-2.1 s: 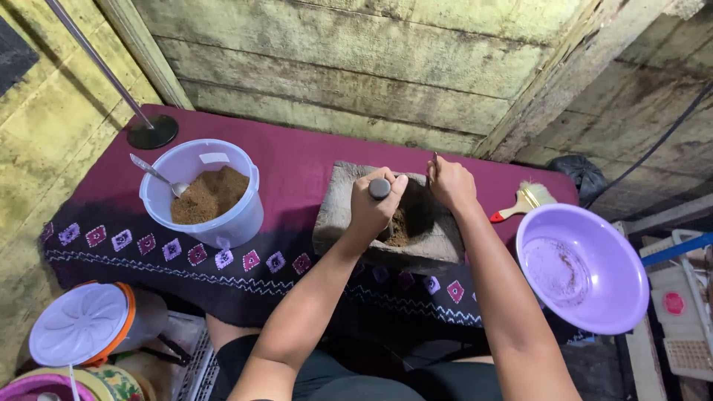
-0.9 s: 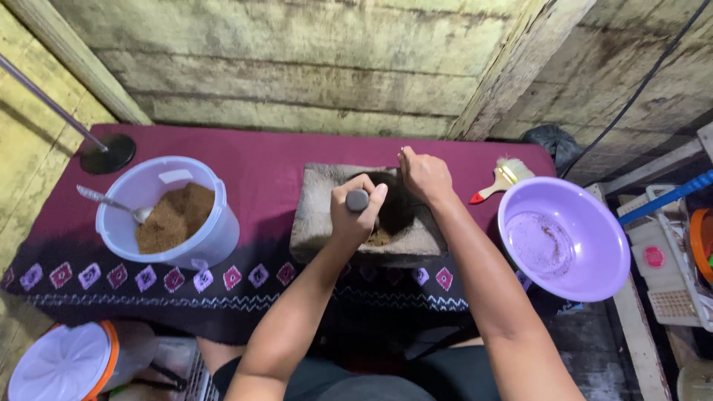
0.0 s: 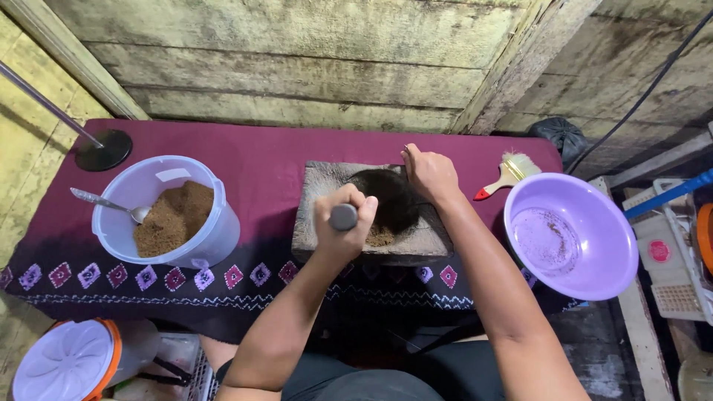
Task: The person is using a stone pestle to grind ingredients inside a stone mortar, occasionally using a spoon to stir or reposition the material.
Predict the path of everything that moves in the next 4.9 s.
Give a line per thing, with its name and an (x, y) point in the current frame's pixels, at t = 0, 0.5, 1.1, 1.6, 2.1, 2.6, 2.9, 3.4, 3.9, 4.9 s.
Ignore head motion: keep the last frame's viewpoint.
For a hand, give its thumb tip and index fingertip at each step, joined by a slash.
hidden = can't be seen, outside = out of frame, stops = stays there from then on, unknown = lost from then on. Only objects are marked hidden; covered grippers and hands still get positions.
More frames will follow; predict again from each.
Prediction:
dark stone pestle: (345, 218) (340, 249) (331, 222) (343, 232) (339, 222) (345, 232) (351, 228) (357, 228) (355, 227) (355, 220)
left hand: (374, 197)/(364, 222) (382, 232)/(360, 258) (361, 202)/(346, 229) (376, 212)/(361, 238) (347, 191)/(343, 218) (361, 211)/(354, 236) (362, 204)/(360, 231) (380, 210)/(371, 235) (379, 209)/(368, 235) (371, 197)/(368, 223)

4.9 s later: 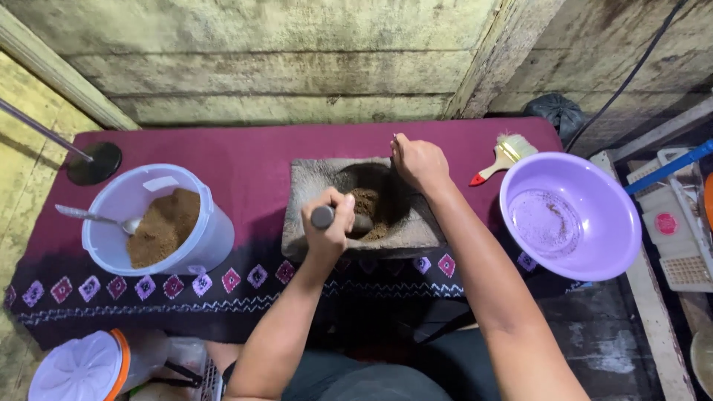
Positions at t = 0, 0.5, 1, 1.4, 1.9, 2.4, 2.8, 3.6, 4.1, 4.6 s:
dark stone pestle: (339, 221) (342, 220) (342, 215) (331, 220) (336, 228) (336, 230) (329, 238) (340, 227) (340, 227) (336, 231)
left hand: (354, 196)/(353, 222) (362, 194)/(359, 223) (370, 190)/(361, 217) (352, 195)/(348, 221) (363, 203)/(357, 233) (358, 206)/(350, 232) (358, 215)/(345, 247) (363, 203)/(356, 230) (366, 206)/(359, 231) (358, 213)/(346, 240)

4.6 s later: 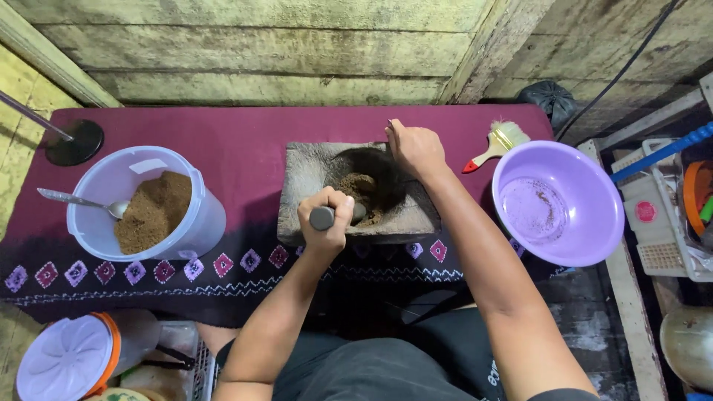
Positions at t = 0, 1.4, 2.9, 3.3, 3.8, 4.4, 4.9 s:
dark stone pestle: (333, 215) (331, 162) (332, 161) (326, 149) (331, 159) stops
small dark metal spoon: (389, 128) (395, 125) (390, 182) (373, 165) (362, 177) (385, 182) (370, 187)
left hand: (355, 197)/(342, 224) (328, 121)/(329, 138) (328, 121)/(326, 138) stops
right hand: (385, 131)/(396, 134) (406, 112)/(397, 118) (393, 175)/(394, 180) (372, 151)/(377, 157) (365, 168)/(367, 169) (389, 178)/(391, 185) (372, 177)/(374, 183)

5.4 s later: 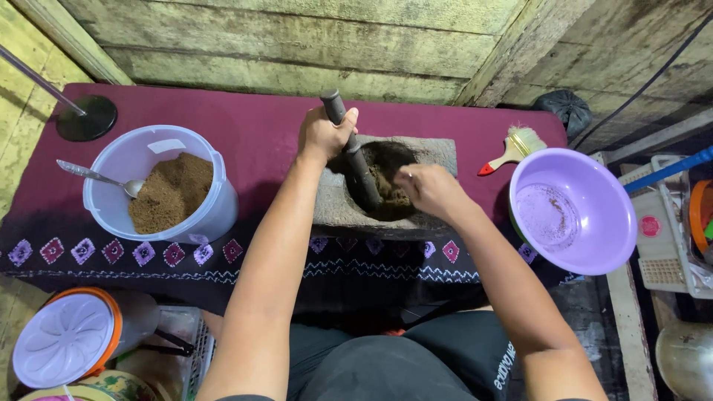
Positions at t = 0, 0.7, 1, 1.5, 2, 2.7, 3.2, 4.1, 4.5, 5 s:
small dark metal spoon: (399, 184) (398, 157) (407, 156) (414, 164) (403, 181) (401, 199) (401, 191) (399, 186) (393, 178) (410, 174)
right hand: (398, 181)/(403, 187) (398, 152)/(400, 159) (413, 161)/(406, 161) (417, 158)/(416, 166) (405, 180)/(410, 183) (407, 193)/(408, 199) (407, 187)/(407, 192) (401, 181)/(404, 184) (400, 172)/(399, 173) (422, 183)/(418, 181)

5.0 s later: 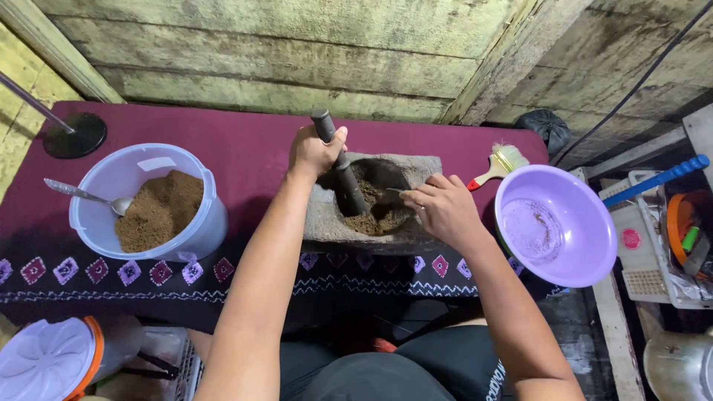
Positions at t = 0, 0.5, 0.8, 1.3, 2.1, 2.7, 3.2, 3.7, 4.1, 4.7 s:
dark stone pestle: (341, 163) (340, 169) (351, 172) (362, 201) (359, 204) (359, 211) (354, 228) (348, 234) (354, 235) (351, 228)
small dark metal spoon: (398, 192) (399, 148) (400, 148) (399, 149) (393, 149) (397, 164) stops
left hand: (347, 130)/(342, 148) (337, 119)/(338, 132) (374, 133)/(370, 156) (389, 186)/(380, 204) (387, 188)/(379, 209) (381, 186)/(375, 209) (379, 207)/(374, 226) (385, 214)/(373, 234) (378, 210)/(368, 238) (382, 205)/(369, 231)
right hand: (410, 200)/(406, 198) (398, 148)/(404, 153) (399, 149)/(405, 153) (398, 150)/(405, 153) (392, 150)/(399, 152) (395, 160)/(405, 164) stops

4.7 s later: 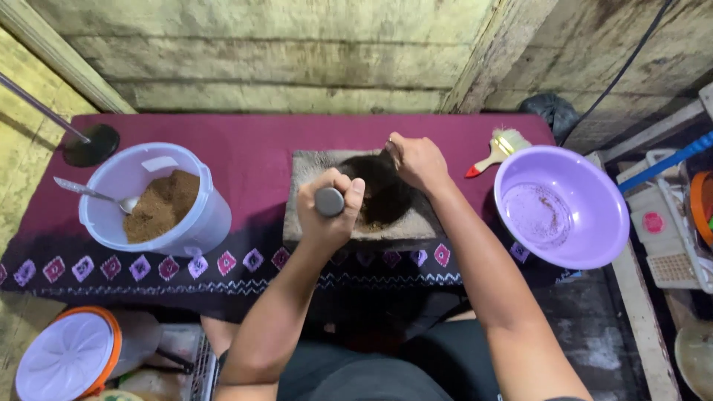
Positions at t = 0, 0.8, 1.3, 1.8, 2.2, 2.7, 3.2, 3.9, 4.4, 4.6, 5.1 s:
dark stone pestle: (331, 203) (336, 206) (337, 196) (345, 191) (340, 191) (339, 194) (344, 190) (325, 187) (332, 193) stops
small dark metal spoon: (389, 149) (390, 149) (392, 151) (391, 150) (392, 150) (403, 145) (397, 138) (378, 180) (391, 194) (387, 183) (388, 200)
left hand: (361, 179)/(350, 205) (351, 178)/(348, 207) (358, 168)/(355, 194) (374, 171)/(363, 200) (373, 171)/(360, 200) (352, 162)/(342, 189) (354, 158)/(344, 182) (336, 160)/(332, 182) (341, 159)/(337, 184) stops
right hand: (389, 147)/(398, 151) (389, 147)/(397, 150) (389, 147)/(397, 150) (391, 146)/(399, 150) (392, 147)/(399, 151) (396, 136)/(395, 136) (401, 132)/(393, 134) (383, 172)/(377, 175) (393, 188)/(394, 193) (390, 179)/(384, 182) (394, 198)/(391, 201)

